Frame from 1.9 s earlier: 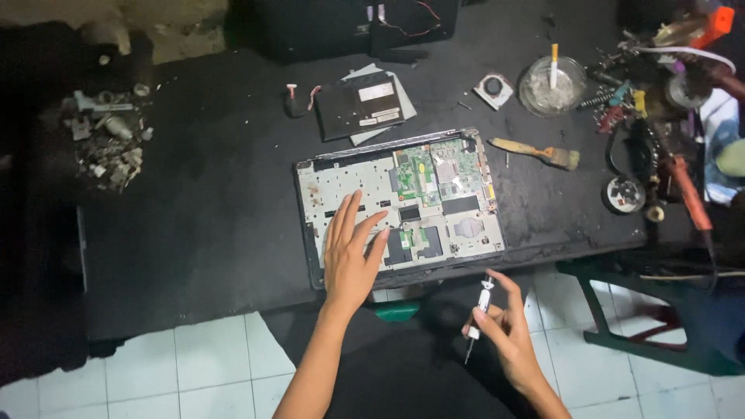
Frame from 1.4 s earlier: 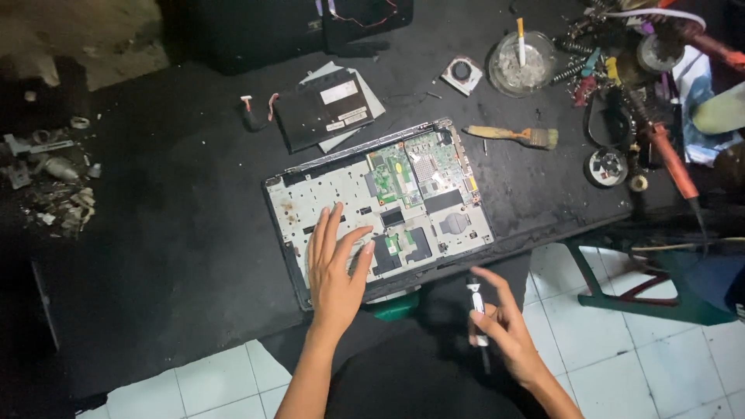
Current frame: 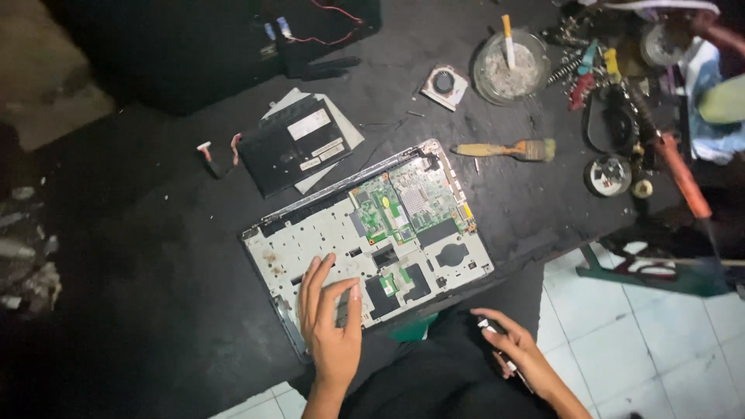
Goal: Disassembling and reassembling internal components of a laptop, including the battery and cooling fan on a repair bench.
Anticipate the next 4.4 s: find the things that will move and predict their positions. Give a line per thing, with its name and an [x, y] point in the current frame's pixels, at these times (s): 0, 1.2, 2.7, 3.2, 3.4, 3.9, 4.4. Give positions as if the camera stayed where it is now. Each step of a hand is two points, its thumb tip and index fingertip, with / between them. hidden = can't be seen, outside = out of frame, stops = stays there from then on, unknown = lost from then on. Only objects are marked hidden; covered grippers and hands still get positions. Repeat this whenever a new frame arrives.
black and white screwdriver: [498, 347] [484, 354] [497, 206] stops
left hand: [354, 289]/[360, 282] [353, 295]/[354, 283] [351, 297]/[353, 286] [350, 359]/[317, 313] [344, 356]/[321, 319] [339, 346]/[323, 315] [335, 346]/[321, 314]
right hand: [483, 331]/[470, 313] [465, 343]/[445, 330] [496, 214]/[507, 196] [465, 297]/[481, 250] [466, 299]/[480, 262] [459, 292]/[469, 260] [455, 292]/[466, 260]

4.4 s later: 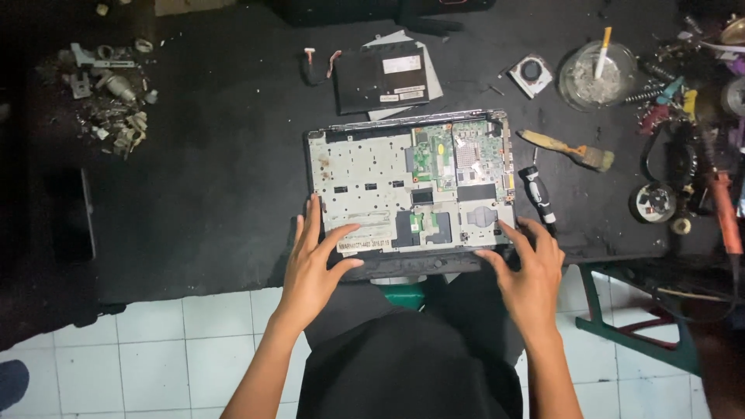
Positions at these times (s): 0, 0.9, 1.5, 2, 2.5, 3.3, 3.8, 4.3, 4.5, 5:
small laptop cooling fan: [531, 74] [531, 74] [543, 64] [493, 211] [502, 223] [487, 212] [483, 212] [501, 215] [488, 210] [483, 208]
left hand: [360, 261]/[357, 229] [358, 224]/[353, 197] [384, 197]/[388, 190] stops
right hand: [480, 250]/[501, 224] [551, 160]/[559, 153] [532, 77]/[557, 37] [495, 235]/[505, 190] [507, 246]/[534, 196] [465, 228]/[518, 199] [483, 239]/[484, 194] [482, 233]/[533, 193] [462, 221]/[520, 185] [474, 216]/[512, 191]

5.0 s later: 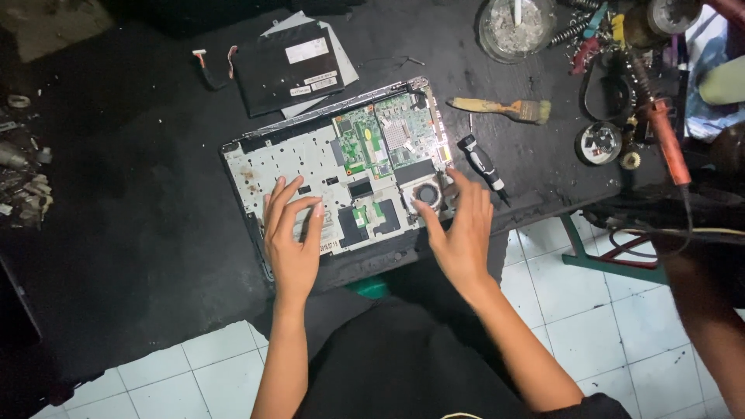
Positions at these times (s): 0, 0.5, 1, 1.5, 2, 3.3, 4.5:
left hand: [319, 206]/[320, 199] [342, 211]/[346, 203] [434, 191]/[430, 176] [432, 192]/[433, 171] [430, 190]/[430, 171] [429, 192]/[428, 172] [419, 200]/[419, 179]
right hand: [417, 205]/[448, 171] [453, 181]/[455, 173] [444, 173]/[448, 170] [448, 170]/[445, 164] [444, 173]/[441, 164] [447, 172]/[444, 164] [465, 256]/[464, 254]

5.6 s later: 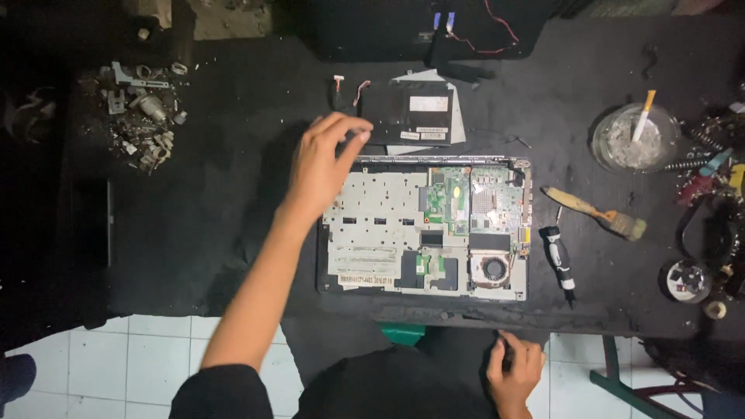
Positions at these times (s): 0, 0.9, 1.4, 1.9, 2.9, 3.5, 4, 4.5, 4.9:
black and white screwdriver: [559, 261] [559, 261] [588, 268] [690, 349] [640, 367] [591, 312] [574, 305] [568, 304] [564, 307]
left hand: [365, 136]/[371, 129] [375, 117]/[379, 120] [405, 295]/[403, 286] [467, 317]/[462, 292] [482, 312]/[472, 287] [494, 284]/[499, 257] [487, 278]/[494, 257] stops
right hand: [501, 341]/[502, 333] [504, 348]/[506, 341] [562, 266]/[580, 250] [623, 328]/[708, 312] [535, 336]/[632, 391] [543, 303]/[606, 322] [530, 299]/[581, 309] [528, 298]/[581, 308] [520, 297]/[569, 308]

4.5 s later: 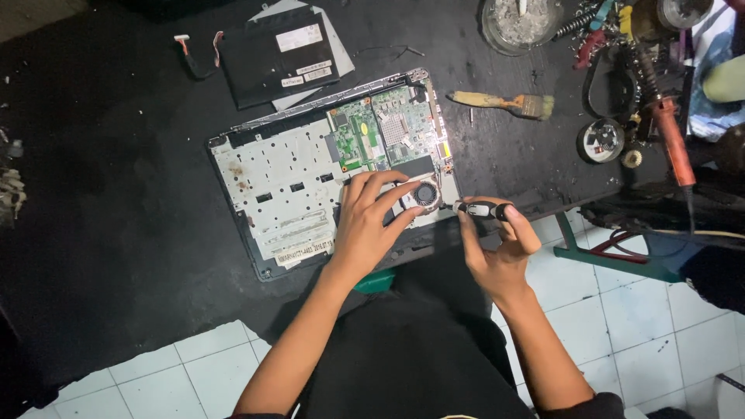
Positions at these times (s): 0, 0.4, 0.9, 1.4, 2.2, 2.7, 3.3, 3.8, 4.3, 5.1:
black and white screwdriver: [481, 209] [473, 213] [472, 219] [473, 211] [466, 221] [472, 212] [472, 211] [528, 220] [472, 285] [467, 283]
left hand: [418, 208]/[418, 185] [419, 209]/[419, 185] [419, 209]/[418, 187] [419, 209]/[417, 187] [416, 203]/[418, 185] [416, 202]/[420, 185] [414, 202]/[418, 185] [408, 204]/[416, 187] [261, 102]/[258, 90] [277, 107]/[277, 109]
right hand: [464, 213]/[508, 205] [453, 215]/[493, 211] [452, 218]/[502, 220] [455, 211]/[498, 205] [448, 218]/[485, 230] [459, 214]/[494, 208] [448, 214]/[491, 212] [496, 229]/[562, 221] [472, 285]/[471, 255] [468, 287]/[469, 256]

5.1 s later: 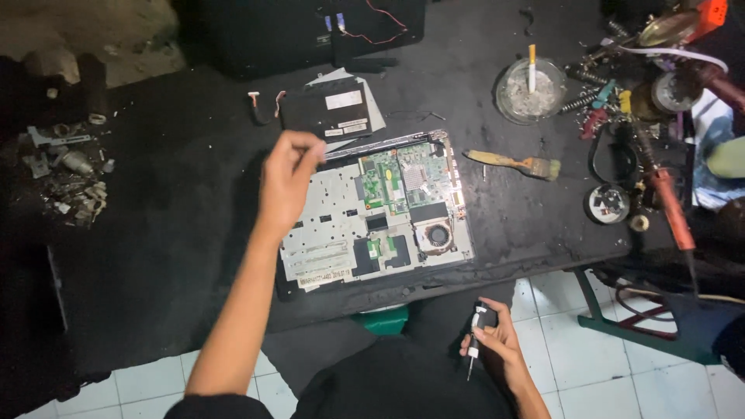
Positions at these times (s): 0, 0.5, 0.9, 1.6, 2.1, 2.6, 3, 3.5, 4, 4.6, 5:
black and white screwdriver: [477, 332] [522, 343] [496, 344] [510, 345] [483, 351] [483, 352] [505, 320] [455, 259] [435, 256] [430, 260] [431, 267]
left hand: [320, 148]/[319, 150] [390, 287]/[398, 266] [400, 299]/[405, 278] [405, 309]/[390, 279] [411, 306]/[391, 281] [413, 307]/[388, 278] [423, 306]/[407, 266] [417, 233]/[420, 217] stops
right hand: [475, 331]/[478, 300] [486, 345]/[579, 355] [481, 354]/[540, 351] [476, 343]/[472, 317] [445, 340]/[446, 321] [435, 352]/[459, 319] [462, 314]/[472, 305] [444, 259]/[486, 256] [420, 263]/[448, 247] [416, 263]/[438, 254] [419, 265]/[433, 272]

